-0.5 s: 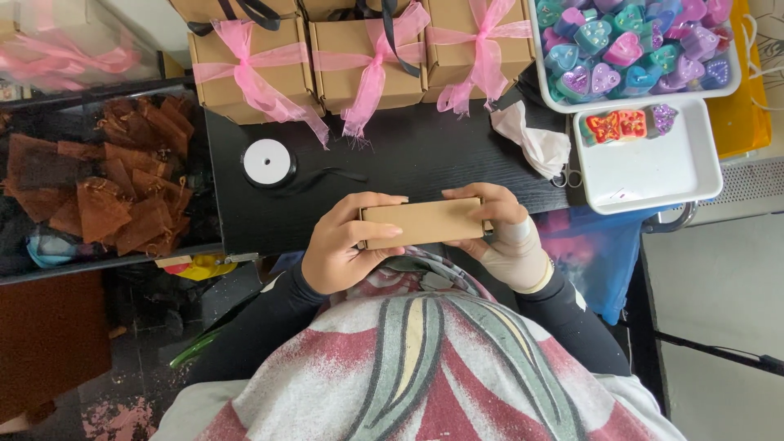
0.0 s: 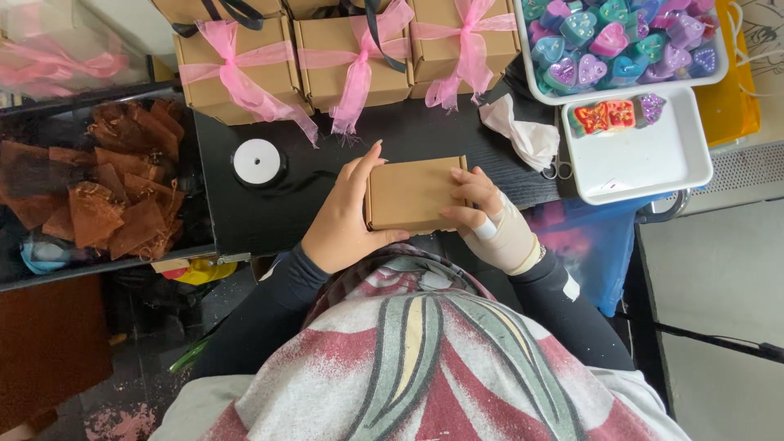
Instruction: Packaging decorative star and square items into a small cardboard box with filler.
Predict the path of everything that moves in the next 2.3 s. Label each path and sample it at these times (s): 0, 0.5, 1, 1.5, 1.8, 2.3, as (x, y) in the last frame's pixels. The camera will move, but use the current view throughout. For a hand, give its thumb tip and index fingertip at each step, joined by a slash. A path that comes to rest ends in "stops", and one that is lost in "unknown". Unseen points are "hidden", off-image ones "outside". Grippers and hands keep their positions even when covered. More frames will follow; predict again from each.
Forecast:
small plain cardboard box: (418, 194) (432, 168) (448, 165) stops
left hand: (406, 240)/(377, 143) (413, 213)/(399, 132) (417, 216)/(400, 135) (416, 210)/(401, 136) (415, 204)/(401, 133) (411, 198)/(396, 127)
right hand: (456, 217)/(448, 212) (469, 230)/(475, 189) (474, 224)/(493, 185) (472, 222)/(491, 186) (469, 221)/(488, 183) (572, 231)/(621, 230)

